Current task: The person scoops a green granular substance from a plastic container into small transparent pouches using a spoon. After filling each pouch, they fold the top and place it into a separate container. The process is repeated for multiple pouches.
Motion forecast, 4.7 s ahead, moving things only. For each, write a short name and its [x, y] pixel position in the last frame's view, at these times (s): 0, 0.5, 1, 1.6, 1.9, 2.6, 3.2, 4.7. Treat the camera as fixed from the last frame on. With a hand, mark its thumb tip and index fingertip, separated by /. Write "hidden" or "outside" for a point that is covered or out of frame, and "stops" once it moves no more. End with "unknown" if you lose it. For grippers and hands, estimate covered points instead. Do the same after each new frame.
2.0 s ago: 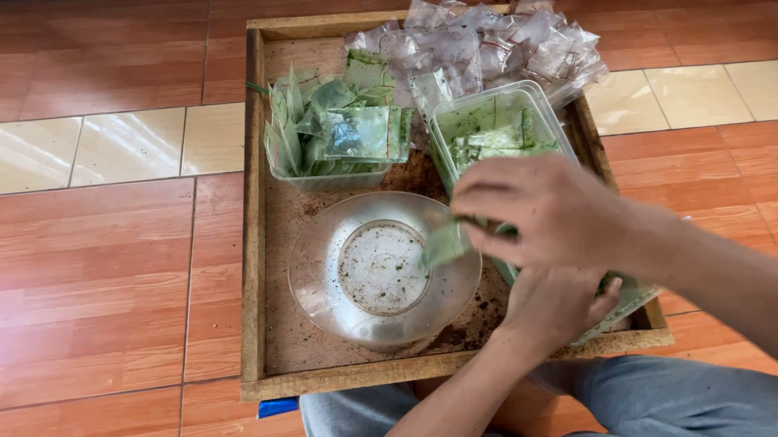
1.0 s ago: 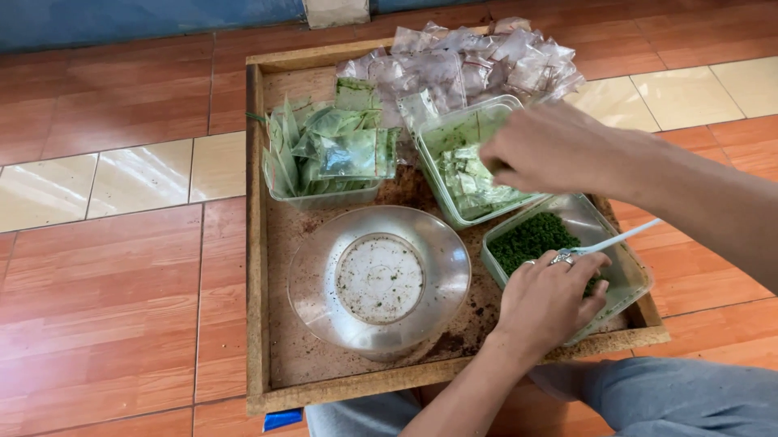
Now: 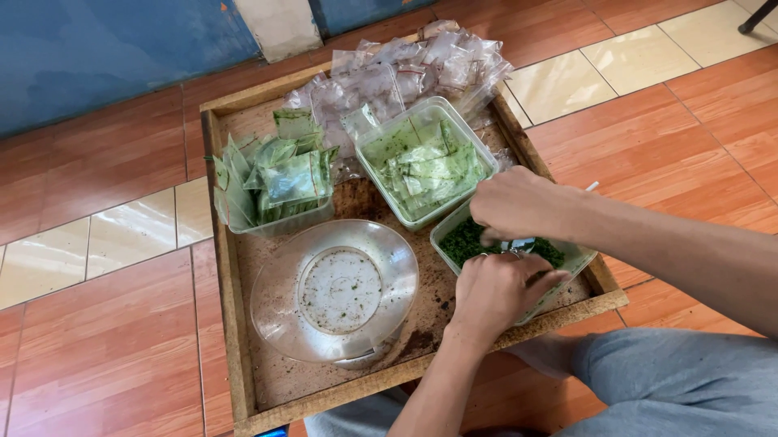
small green-stained plastic pouch: hidden hidden hidden hidden [429, 141] [526, 206] [534, 265] [519, 259]
left hand: [559, 276]/[546, 271] [553, 268]/[555, 261] [540, 263]/[555, 244] [545, 261]/[552, 226] [542, 259]/[544, 231] [559, 258]/[506, 192] [570, 263]/[527, 230] [550, 261]/[526, 237]
right hand: [487, 245]/[510, 225] [502, 229]/[525, 225] [507, 215]/[487, 220] [445, 144]/[424, 123] [446, 139]/[428, 116] [555, 200]/[485, 129] [534, 249]/[457, 171] [528, 248]/[507, 213]

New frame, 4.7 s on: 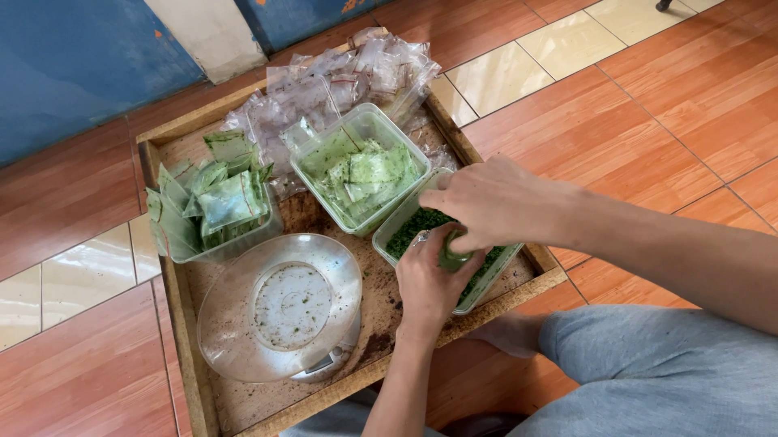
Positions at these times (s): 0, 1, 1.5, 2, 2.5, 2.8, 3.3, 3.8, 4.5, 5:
white plastic spoon: [476, 218] [476, 218] [467, 231] [450, 242] [474, 220] [493, 177] [450, 199] [478, 171] [484, 251] [474, 247]
small green-stained plastic pouch: [453, 250] [452, 247] [427, 226] [417, 223] [419, 230] [438, 230] [437, 230] [434, 233] stops
left hand: [484, 248]/[459, 228] [484, 244]/[466, 227] [459, 217]/[441, 201] [439, 212]/[422, 195] [450, 218]/[426, 201] [468, 230]/[447, 209] [469, 229]/[437, 202] [461, 228]/[449, 213] [458, 218]/[443, 211] [463, 223]/[446, 215]
right hand: [455, 239]/[435, 207] [486, 165]/[491, 170] [464, 209]/[479, 216] [474, 246]/[451, 231] [484, 207]/[477, 213] [515, 154]/[497, 166] [474, 188]/[463, 186] [506, 157]/[497, 160] [497, 244]/[500, 242] [487, 238]/[494, 233]

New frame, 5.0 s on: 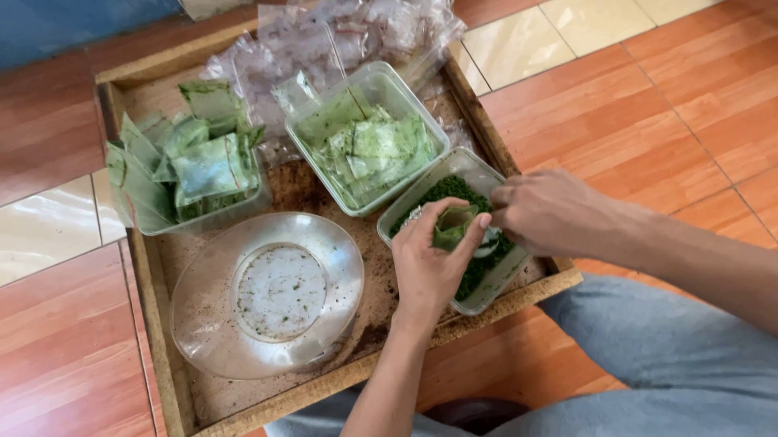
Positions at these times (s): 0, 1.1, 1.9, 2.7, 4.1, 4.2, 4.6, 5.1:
white plastic spoon: [489, 238] hidden [489, 241] [543, 203] [476, 239] [480, 233] [514, 167] [484, 188]
right hand: [506, 231]/[513, 225] [500, 228]/[504, 228] [501, 233]/[503, 230] [572, 190]/[565, 191] [483, 227]/[479, 225] [489, 221]/[483, 223] [539, 154]/[535, 157] [525, 180]/[516, 187]

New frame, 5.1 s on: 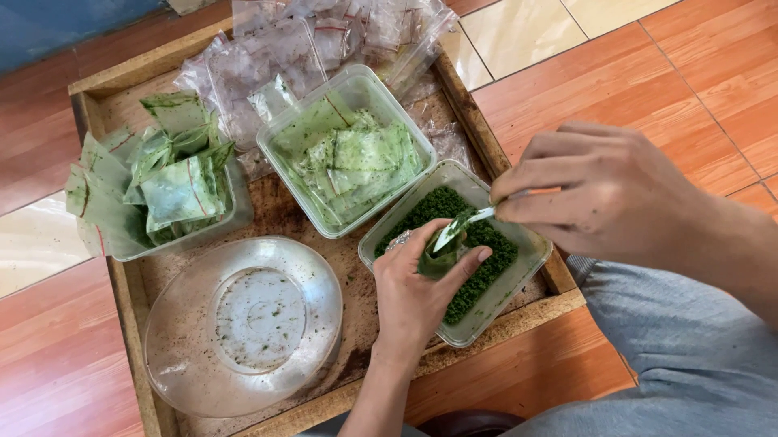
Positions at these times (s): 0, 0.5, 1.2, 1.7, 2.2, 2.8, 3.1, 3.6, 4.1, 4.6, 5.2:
white plastic spoon: [464, 223] [446, 258] [483, 241] [530, 218] [503, 237] [485, 255] [481, 260] [438, 258] stops
small green-stained plastic pouch: [440, 255] [433, 266] [441, 257] [448, 250] [409, 279] [387, 310] [303, 318] [298, 325] [345, 300] [346, 300] [286, 263]
left hand: [485, 256]/[456, 218] [460, 249]/[460, 228] [467, 247]/[471, 204] [497, 248]/[452, 189] [481, 283]/[438, 207] [366, 310]/[323, 195] [365, 318]/[301, 255] [459, 417]/[412, 312] [485, 297]/[478, 270] [466, 313]/[460, 280] [465, 299]/[466, 276]
right hand: [511, 213]/[501, 221] [466, 267]/[477, 269] [451, 277]/[439, 279] [546, 240]/[556, 251] [525, 231]/[491, 214] [505, 236]/[471, 226] [484, 231]/[458, 221] [460, 245]/[445, 224] [441, 239]/[414, 207] [346, 293]/[321, 300] [222, 236]/[203, 256]

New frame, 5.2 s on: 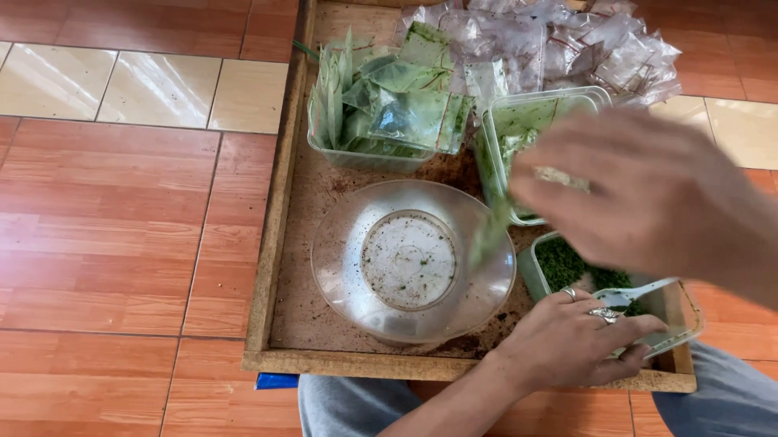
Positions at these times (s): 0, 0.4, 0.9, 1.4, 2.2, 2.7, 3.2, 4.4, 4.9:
small green-stained plastic pouch: [492, 228] [403, 63] [399, 71] stops
small green-stained plastic pouch: hidden hidden hidden hidden [549, 146] [575, 157] [691, 241] [657, 317] [647, 319]
left hand: [642, 338]/[656, 320] [641, 334]/[661, 320] [646, 338]/[667, 315] [655, 334]/[672, 319] [652, 332]/[672, 323] [647, 331]/[668, 320] [664, 306]/[640, 248] [697, 325]/[641, 234] [716, 335]/[668, 227]
right hand: [536, 181]/[520, 190] [399, 22]/[408, 14] [565, 66]/[552, 44] [568, 170]/[569, 133] [557, 153]/[555, 124] [560, 164]/[559, 147] [712, 237]/[717, 233] [687, 309]/[662, 290] [637, 310]/[632, 300]

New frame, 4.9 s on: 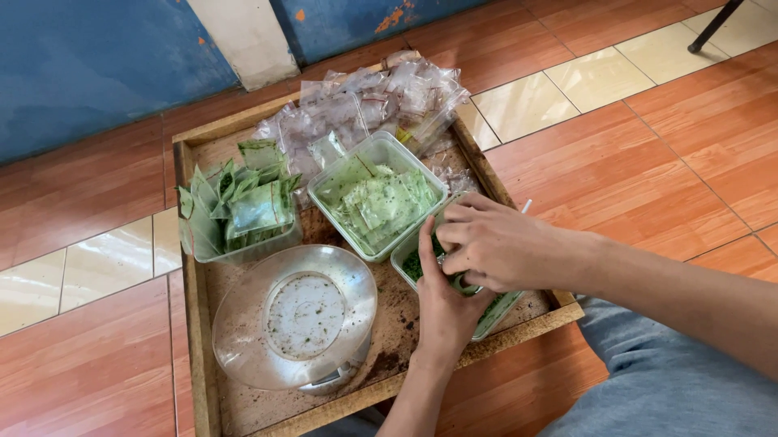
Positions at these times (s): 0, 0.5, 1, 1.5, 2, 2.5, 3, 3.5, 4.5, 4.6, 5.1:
white plastic spoon: [523, 211] [523, 211] [523, 211] [523, 211] [523, 211] [486, 268] [474, 228] [466, 268] [489, 276] [490, 284] hidden
small green-stained plastic pouch: [462, 282] [465, 284] [465, 274] [461, 271] [452, 261] [440, 248] [427, 247] [429, 247] stops
left hand: [503, 272]/[426, 213] [516, 284]/[409, 216] [509, 266]/[454, 219] [499, 262]/[455, 224] [476, 259]/[466, 234] [463, 236]/[454, 216] [445, 236]/[437, 223] [451, 234]/[440, 221] [457, 239]/[428, 213] stops
right hand: [465, 277]/[457, 271] [465, 272]/[456, 269] [466, 272]/[470, 261] [465, 263]/[500, 264] [489, 199]/[488, 199] [507, 253]/[509, 246] [495, 214]/[504, 228] [468, 272]/[476, 268] [487, 268]/[499, 265] [480, 286]/[495, 279] [469, 265]/[498, 260]

